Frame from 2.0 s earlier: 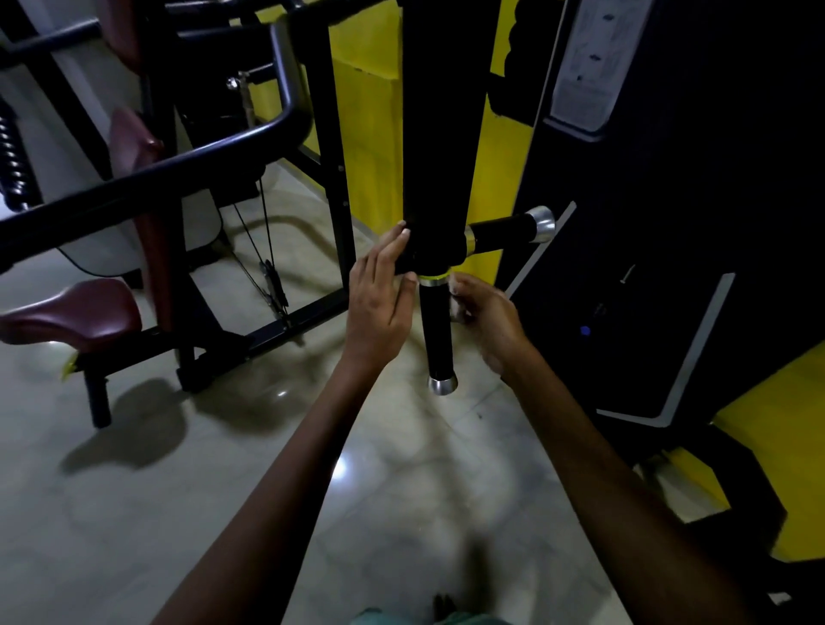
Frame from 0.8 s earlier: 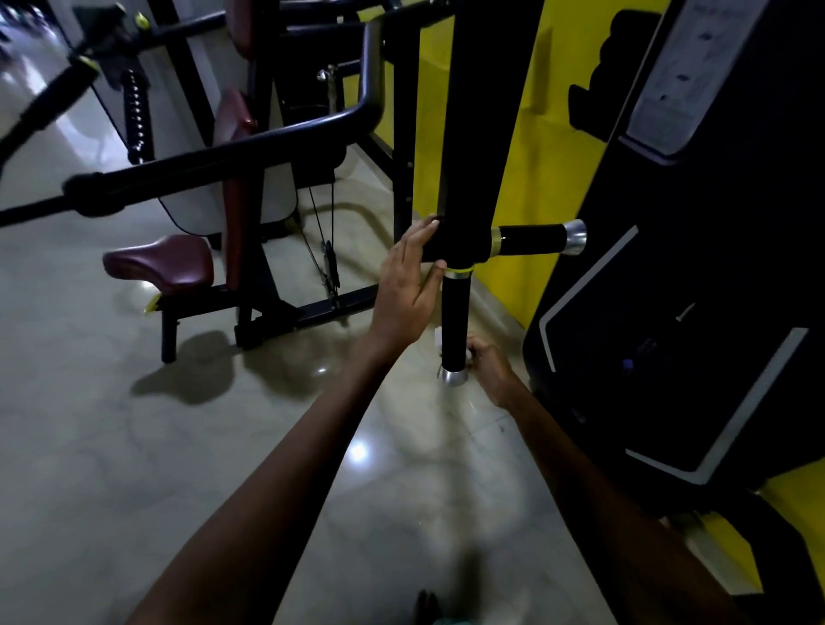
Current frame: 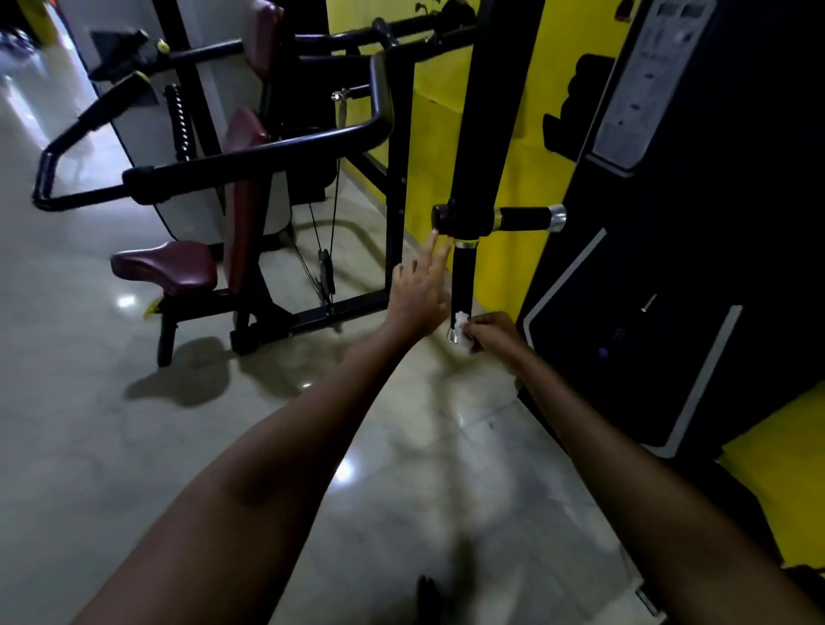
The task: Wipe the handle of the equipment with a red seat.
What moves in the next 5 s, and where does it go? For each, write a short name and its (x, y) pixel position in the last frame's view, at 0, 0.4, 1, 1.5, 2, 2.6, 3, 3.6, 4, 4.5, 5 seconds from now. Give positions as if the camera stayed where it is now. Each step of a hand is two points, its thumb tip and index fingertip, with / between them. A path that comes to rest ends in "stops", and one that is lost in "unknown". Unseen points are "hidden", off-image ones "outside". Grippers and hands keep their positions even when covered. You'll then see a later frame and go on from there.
white cleaning wipe: (462, 327) (333, 366) outside outside outside outside outside outside outside (20, 76) (59, 68)
left hand: (441, 291)/(441, 240) (267, 382)/(268, 387) outside outside outside outside outside outside outside (5, 87)/(4, 93) (42, 79)/(39, 83)
right hand: (463, 328)/(461, 340) (329, 360)/(326, 367) (6, 429)/(38, 442) outside outside outside outside outside outside (20, 77)/(27, 77) (58, 67)/(66, 72)

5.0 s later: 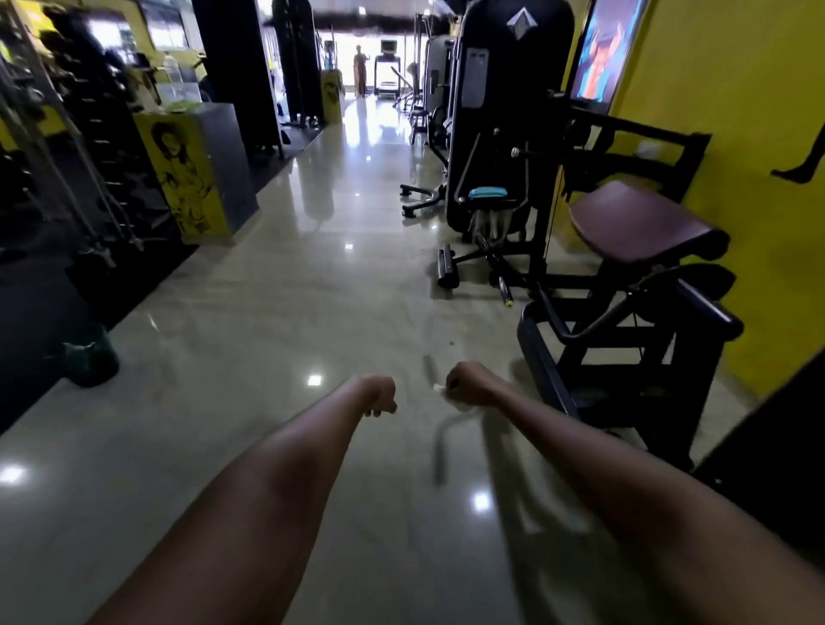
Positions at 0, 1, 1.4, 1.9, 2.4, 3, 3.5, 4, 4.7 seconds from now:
white cleaning wipe: (443, 390) (435, 237) (428, 203) (442, 187) (475, 187) (531, 192) (550, 222) (531, 240) (492, 234)
left hand: (389, 408)/(377, 415) (411, 250)/(405, 256) (405, 210)/(400, 215) (422, 190)/(418, 194) (459, 185)/(456, 188) (521, 187)/(519, 191) (555, 209)/(555, 214) (547, 234)/(548, 241) (510, 245)/(504, 253)
right hand: (444, 389)/(459, 401) (429, 236)/(444, 238) (425, 203)/(435, 205) (443, 190)/(449, 188) (476, 187)/(482, 191) (531, 190)/(530, 197) (555, 224)/(547, 218) (532, 241)/(522, 238) (491, 229)/(489, 233)

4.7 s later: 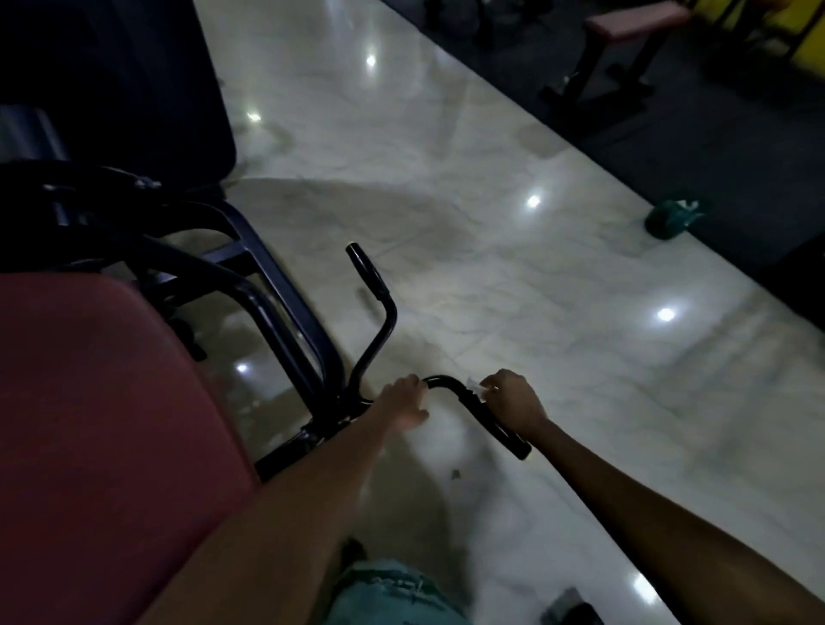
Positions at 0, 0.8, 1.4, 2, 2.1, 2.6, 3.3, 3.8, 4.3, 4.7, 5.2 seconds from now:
white cleaning wipe: (476, 388) (466, 389) (481, 402) (476, 398) (482, 402) (475, 395) (475, 396) (468, 393) (484, 406) (489, 412) (501, 422)
left hand: (424, 411)/(423, 388) (440, 417)/(440, 364) (434, 423)/(447, 372) (438, 416)/(450, 367) (438, 416)/(450, 367) (434, 412)/(447, 368) (431, 424)/(450, 377) (432, 421)/(451, 376) (441, 418)/(451, 376) (446, 393)/(452, 375) (446, 386)/(461, 370)
right hand: (488, 394)/(486, 400) (477, 420)/(472, 391) (489, 431)/(488, 400) (473, 408)/(480, 394) (481, 414)/(488, 397) (478, 404)/(485, 388) (476, 411)/(482, 393) (470, 413)/(476, 383) (483, 417)/(495, 399) (488, 417)/(496, 402) (498, 434)/(508, 415)

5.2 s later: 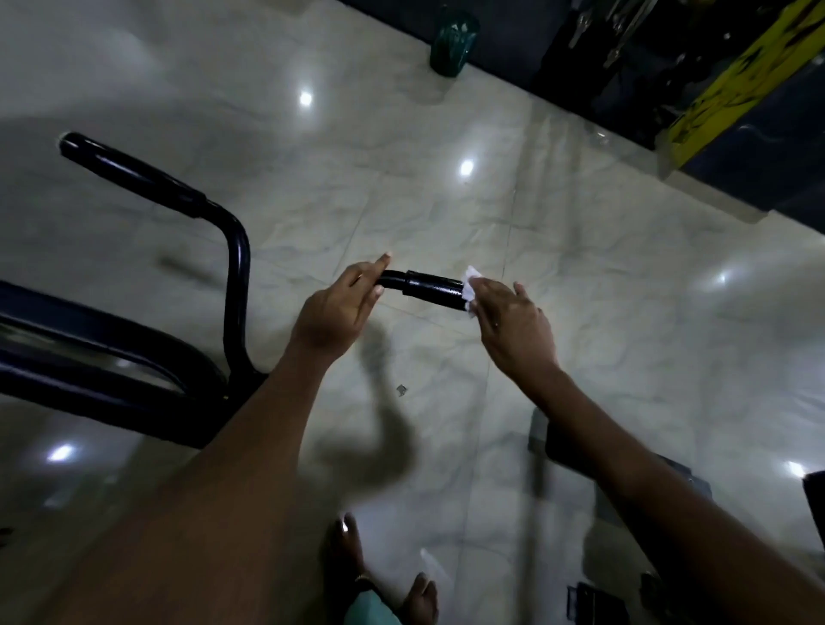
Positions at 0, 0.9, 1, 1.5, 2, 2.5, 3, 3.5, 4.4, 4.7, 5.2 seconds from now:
white cleaning wipe: (470, 286) (448, 283) (454, 280) (439, 279) (466, 287) (472, 288) (483, 290) (488, 296) (502, 298) (491, 299) (483, 298)
left hand: (381, 282)/(385, 252) (378, 295)/(380, 261) (378, 292)/(382, 260) (377, 293)/(380, 258) (413, 292)/(392, 267) (410, 285)/(408, 254) stops
right hand: (477, 301)/(473, 274) (457, 305)/(449, 277) (455, 292)/(451, 272) (445, 291)/(439, 270) (476, 302)/(467, 275) (483, 311)/(471, 287) (484, 306)/(489, 285) (495, 290)/(492, 304) (518, 322)/(507, 291) (512, 313)/(499, 290) (502, 310)/(490, 288)

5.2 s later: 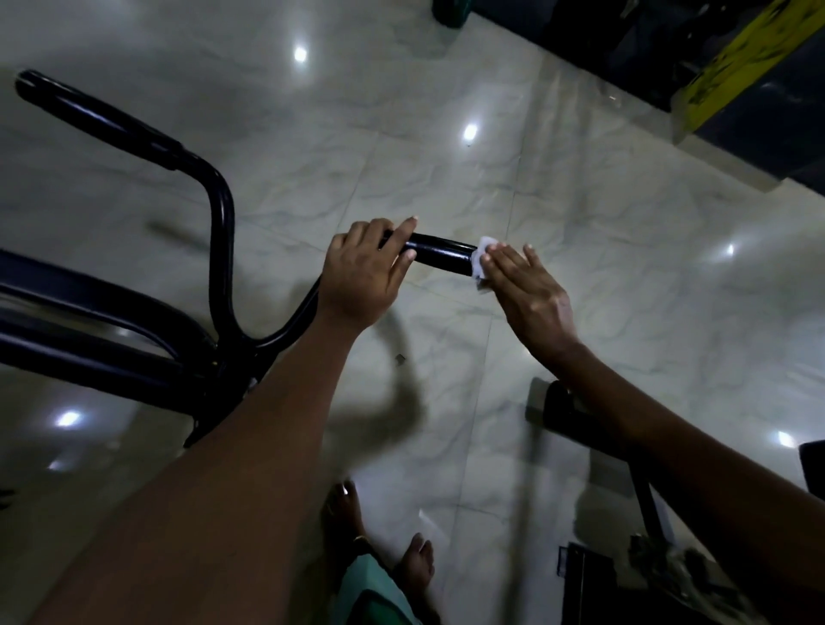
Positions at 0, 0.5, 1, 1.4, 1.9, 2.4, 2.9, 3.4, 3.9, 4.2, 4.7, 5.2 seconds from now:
white cleaning wipe: (483, 262) (485, 258) (470, 255) (445, 250) (426, 247) (436, 247) (424, 249) (465, 258) (515, 268) (513, 278) (596, 297) (715, 178)
left hand: (406, 245)/(404, 215) (406, 246)/(405, 217) (403, 245)/(403, 220) (398, 244)/(402, 222) (392, 243)/(394, 218) (390, 243)/(393, 216) (392, 245)/(395, 218) (392, 245)/(394, 229) (397, 253)/(390, 229) (389, 281)/(387, 227) (506, 324)/(469, 301) (633, 258)/(578, 254)
right hand: (504, 274)/(491, 250) (502, 272)/(493, 248) (486, 269)/(480, 244) (459, 268)/(453, 242) (451, 262)/(426, 242) (462, 268)/(443, 235) (452, 271)/(440, 231) (471, 273)/(470, 237) (514, 267)/(528, 299) (506, 274)/(505, 290) (601, 306)/(600, 319) (724, 172)/(709, 187)

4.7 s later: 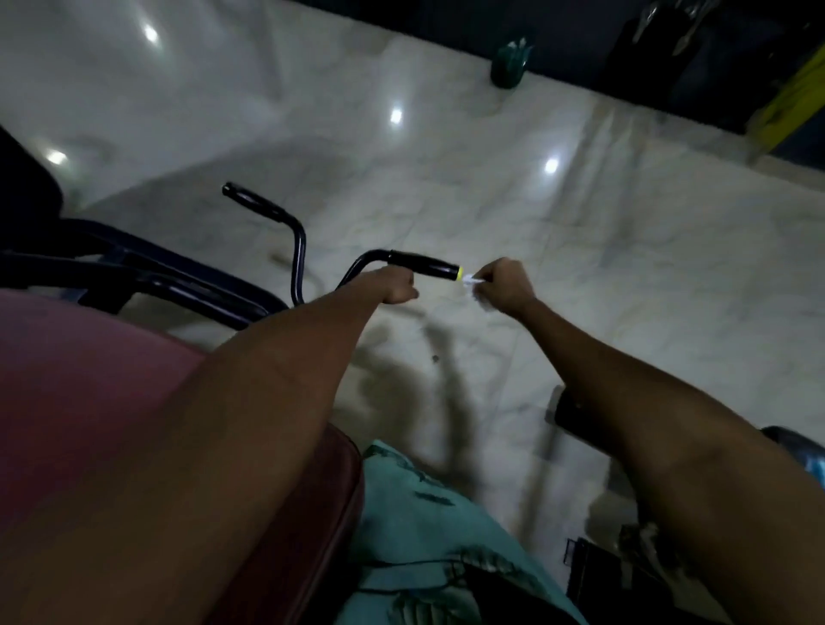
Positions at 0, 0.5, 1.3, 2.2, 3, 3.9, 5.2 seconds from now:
white cleaning wipe: (473, 281) (515, 216) (506, 87) (332, 73) (252, 165) (228, 184) (251, 198)
left hand: (416, 292)/(408, 284) (465, 256)/(448, 256) (457, 103)/(448, 115) (311, 107)/(306, 122) (290, 215)/(291, 238) (301, 223)/(294, 250) (283, 222)/(276, 243)
right hand: (476, 286)/(477, 294) (515, 213)/(517, 220) (516, 80)/(505, 85) (337, 62)/(331, 77) (244, 163)/(247, 176) (233, 174)/(222, 187) (254, 192)/(233, 205)

